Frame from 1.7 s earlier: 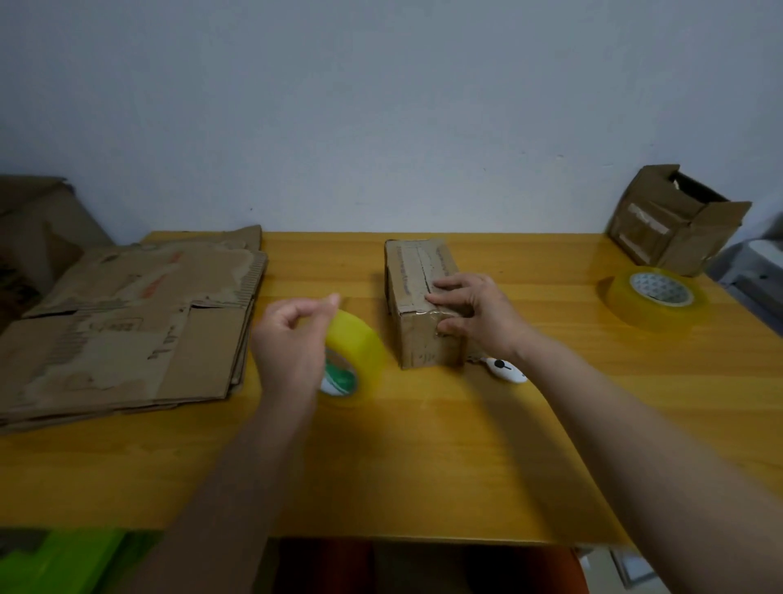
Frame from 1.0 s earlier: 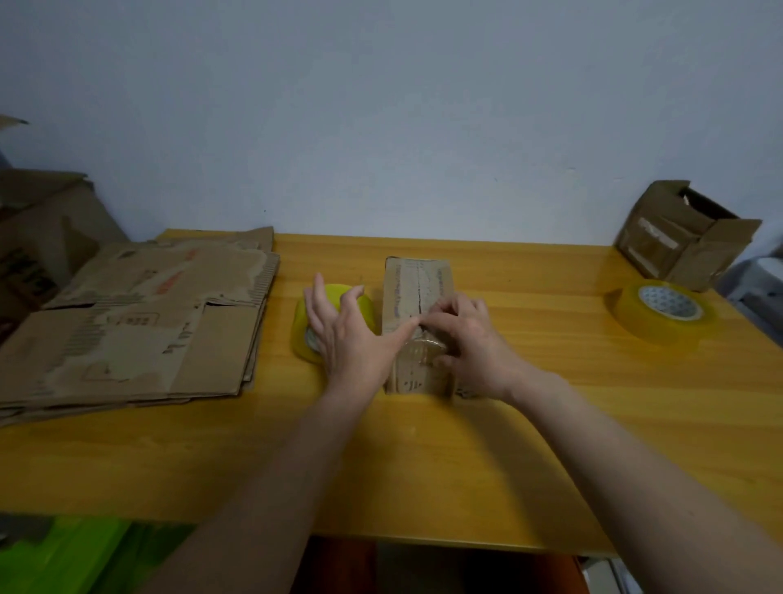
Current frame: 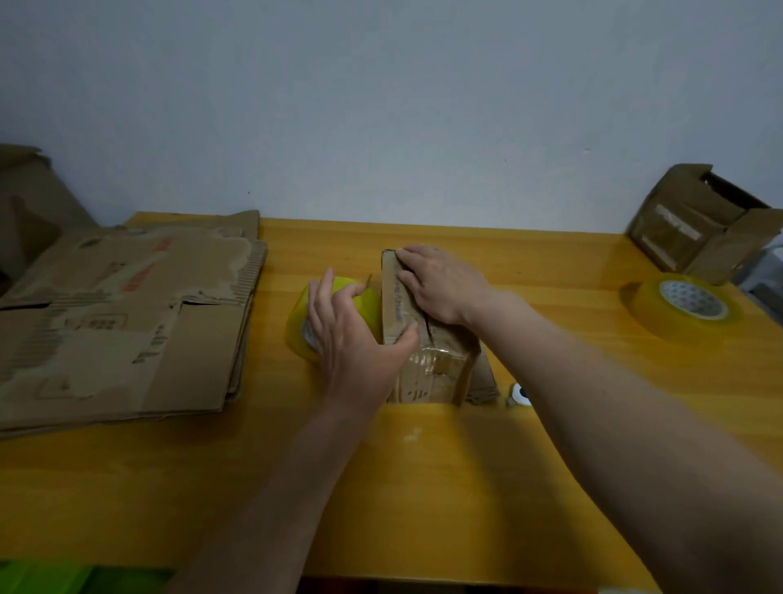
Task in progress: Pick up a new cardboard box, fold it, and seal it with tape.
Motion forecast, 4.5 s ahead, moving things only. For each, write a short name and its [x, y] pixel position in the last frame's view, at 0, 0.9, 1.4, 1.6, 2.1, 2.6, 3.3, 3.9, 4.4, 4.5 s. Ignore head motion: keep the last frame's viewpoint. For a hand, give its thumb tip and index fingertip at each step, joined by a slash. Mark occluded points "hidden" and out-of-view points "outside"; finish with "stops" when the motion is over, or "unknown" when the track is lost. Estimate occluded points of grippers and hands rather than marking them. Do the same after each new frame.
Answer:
small brown cardboard box with blue print: [427, 328] [425, 333] [423, 332] [474, 387] stops
yellow tape roll with green and white core: [330, 320] [332, 321] [299, 382] [311, 400] [488, 394] [533, 375] [542, 381] [559, 374] [546, 367] [542, 366]
left hand: [412, 322]/[364, 286] [408, 325]/[358, 290] [293, 324]/[279, 321] [309, 324]/[291, 324] [402, 319]/[357, 312] [432, 382]/[434, 365] [453, 376]/[447, 368] [373, 345]/[365, 333] [367, 314]/[360, 308] [363, 316]/[358, 310]
right hand: [398, 269]/[397, 248] [413, 343]/[415, 290] [411, 372]/[406, 298] [370, 387]/[381, 305] [467, 418]/[522, 361] [552, 374]/[572, 317] [550, 391]/[586, 332] [583, 399]/[608, 339] [581, 375]/[595, 323] [572, 374]/[586, 323]

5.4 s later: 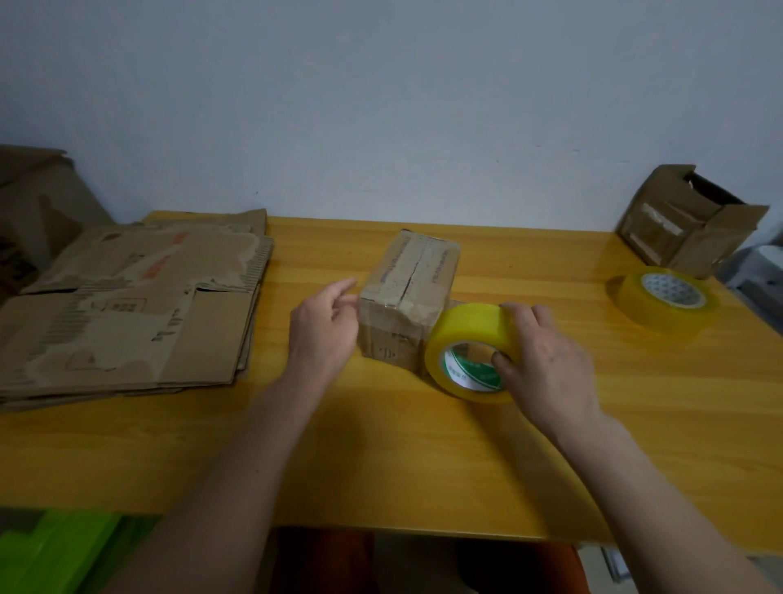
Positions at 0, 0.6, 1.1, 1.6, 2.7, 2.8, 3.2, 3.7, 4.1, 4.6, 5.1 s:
small brown cardboard box with blue print: [407, 298] [460, 297] [468, 300] [470, 303] [457, 292] stops
yellow tape roll with green and white core: [473, 352] [432, 376] [428, 382] [420, 379] [424, 379] [423, 381] [436, 394] stops
small white oval box cutter: [521, 375] [521, 375] [523, 381] [525, 386] [425, 305] [421, 306] [417, 300] [436, 281] [445, 319] [439, 323] [489, 379]
left hand: [349, 298]/[354, 273] [433, 308]/[396, 261] [437, 321]/[405, 253] [440, 321]/[409, 252] [455, 377]/[412, 331] [449, 376]/[410, 334] [452, 366]/[412, 345] [415, 338]/[412, 339] [410, 336]/[410, 336] [394, 331]/[399, 330] [413, 333]/[407, 329]
right hand: [492, 352]/[505, 307] [424, 374]/[443, 359] [490, 328]/[487, 360] [513, 387]/[522, 388] [411, 316]/[421, 308] [407, 318]/[418, 310] [403, 310]/[414, 302] [421, 287]/[419, 283] [444, 329]/[434, 315] [437, 330]/[436, 326] [472, 350]/[483, 348]

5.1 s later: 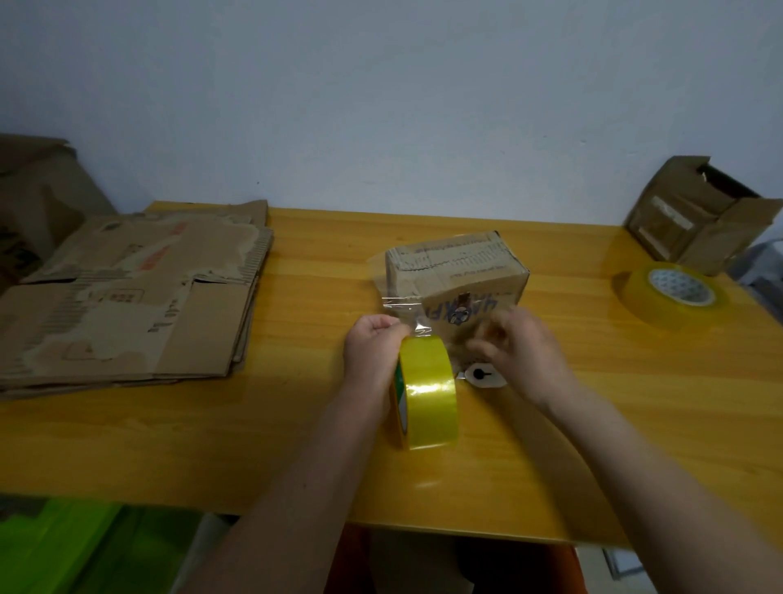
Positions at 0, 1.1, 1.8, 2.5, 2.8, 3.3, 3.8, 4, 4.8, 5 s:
small brown cardboard box with blue print: [454, 288] [453, 289] [422, 298] [409, 289] [406, 288] [409, 285] [412, 282] [408, 282] [415, 280] [416, 281]
yellow tape roll with green and white core: [426, 392] [424, 404] [304, 329] [317, 320] [335, 323] [314, 351] [313, 354] [311, 355] [311, 349] [315, 348]
left hand: [409, 328]/[403, 324] [407, 347]/[400, 335] [264, 287]/[297, 273] [291, 258]/[315, 254] [336, 281]/[361, 277] [370, 316]/[385, 265] [358, 307]/[387, 269] [372, 312]/[391, 267] [399, 319]/[392, 271] [391, 309]/[390, 272]
right hand: [470, 346]/[480, 343] [414, 307]/[407, 273] [443, 296]/[424, 312] [430, 317]/[405, 295] [394, 316]/[390, 268] [381, 317]/[393, 275] [380, 303]/[396, 276] [379, 315]/[394, 276] [432, 285]/[437, 260] [428, 316]/[435, 263]

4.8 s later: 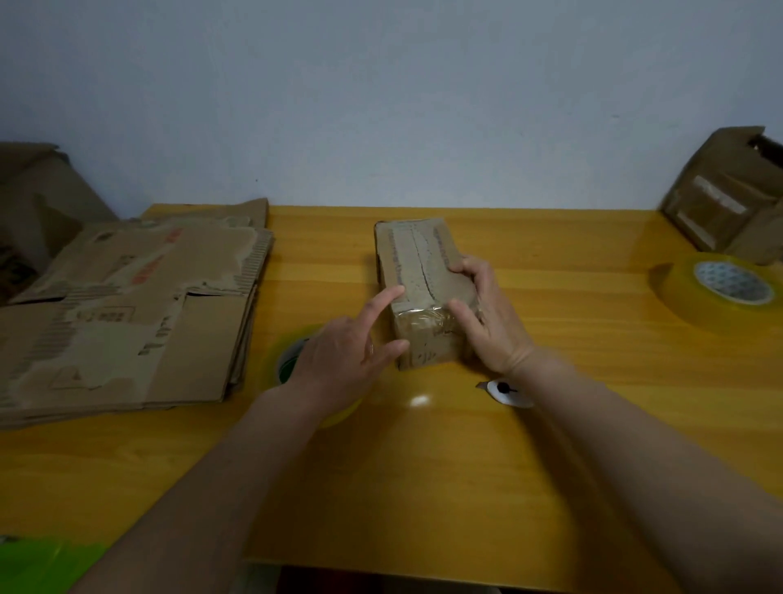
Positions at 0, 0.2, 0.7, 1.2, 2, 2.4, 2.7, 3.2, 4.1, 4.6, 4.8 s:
small brown cardboard box with blue print: [426, 291] [426, 293] [421, 293] [412, 290] [409, 314] [366, 319] [375, 322] stops
yellow tape roll with green and white core: [311, 374] [315, 373] [312, 370] [288, 373] [292, 405] [372, 457] [398, 480] [425, 480] [532, 380] [534, 314] [521, 305]
left hand: [408, 337]/[399, 281] [398, 327]/[396, 282] [409, 326]/[393, 279] [273, 300]/[235, 239] [292, 341]/[218, 265] [354, 377]/[265, 278] [391, 402]/[300, 301] [412, 403]/[405, 407] [340, 376]/[340, 398] [310, 323]/[316, 345] [315, 316]/[321, 335]
right hand: [445, 297]/[450, 265] [441, 331]/[448, 269] [440, 297]/[440, 257] [381, 302]/[432, 259] [365, 329]/[367, 294] [412, 349]/[364, 312] [398, 400]/[400, 402] [429, 398]/[416, 393] [560, 386]/[579, 327] [579, 308]/[572, 246] [564, 296]/[557, 241]

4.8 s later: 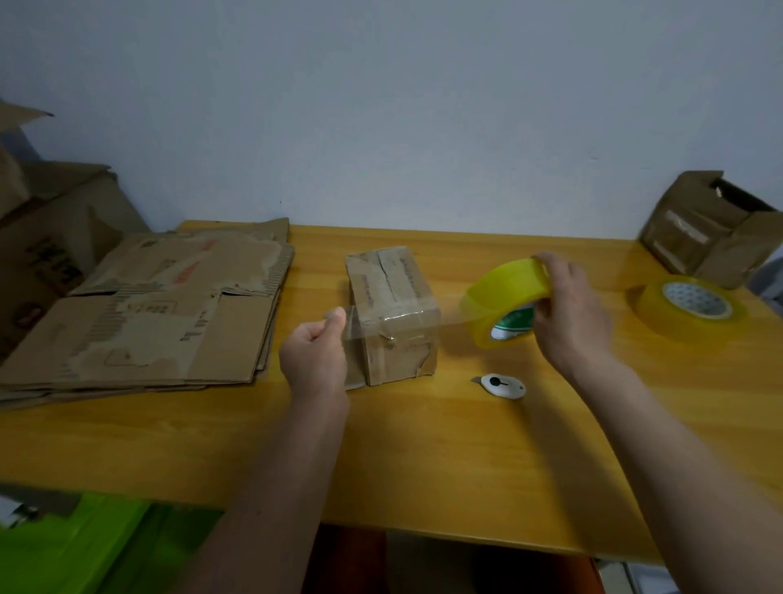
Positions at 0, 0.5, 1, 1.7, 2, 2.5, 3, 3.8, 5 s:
small brown cardboard box with blue print: [391, 315] [391, 315] [391, 315] [454, 307] [463, 311] [462, 311] [454, 305] stops
yellow tape roll with green and white core: [509, 304] [467, 321] [457, 334] [441, 400] [434, 404] [418, 403] [418, 402] [420, 410] [415, 428]
small white oval box cutter: [503, 386] [503, 386] [503, 386] [503, 386] [503, 386] [508, 387] [439, 314] [446, 337] [497, 384]
left hand: [338, 307]/[342, 324] [345, 318]/[348, 338] [320, 349]/[311, 325] [430, 327]/[431, 281] [433, 323]/[440, 280] [442, 347]/[426, 284] [421, 335]/[376, 318] [416, 352]/[401, 340] [417, 361]/[408, 337]
right hand: [545, 300]/[539, 254] [499, 314]/[484, 276] [489, 328]/[478, 290] [431, 419]/[457, 376] [413, 403]/[441, 389] [503, 396]/[506, 385] [444, 324]/[432, 308] [465, 354]/[454, 347] [414, 314]/[396, 290]

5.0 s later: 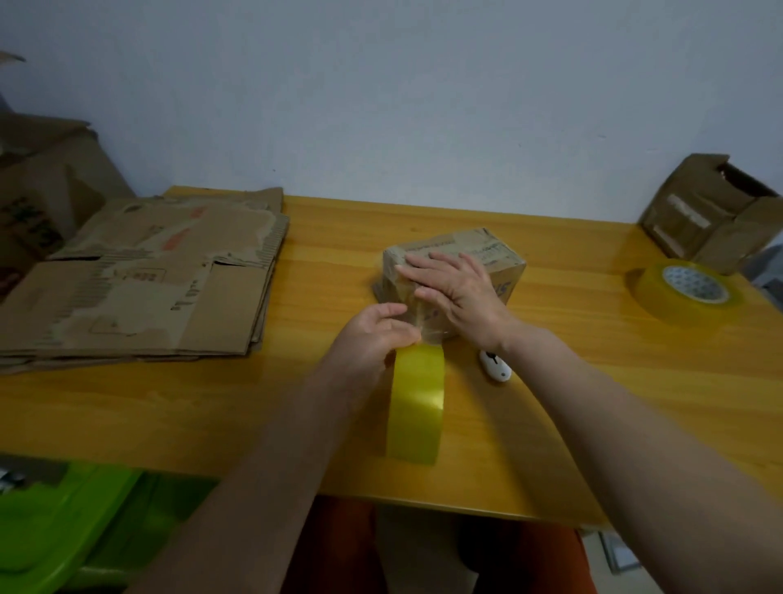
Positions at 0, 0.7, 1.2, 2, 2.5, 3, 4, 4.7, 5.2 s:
small brown cardboard box with blue print: [451, 282] [455, 281] [455, 281] [456, 292] [419, 301] [414, 296] [408, 300] [408, 299] [409, 292]
yellow tape roll with green and white core: [416, 402] [437, 395] [464, 393] [663, 402] [647, 400] stops
left hand: [418, 335]/[409, 312] [436, 347]/[438, 324] [478, 344]/[474, 339] [438, 253]/[427, 251] [396, 281]/[391, 265] [381, 280]/[406, 279] [391, 369]/[400, 285] [404, 324]/[397, 284] [407, 294]/[394, 282]
right hand: [416, 289]/[398, 263] [442, 345]/[454, 350] [487, 348]/[505, 328] [575, 394]/[595, 349] [461, 208]/[413, 230] [462, 256]/[407, 269] [399, 330]/[415, 276] [412, 323]/[416, 279] [424, 290]/[416, 270]

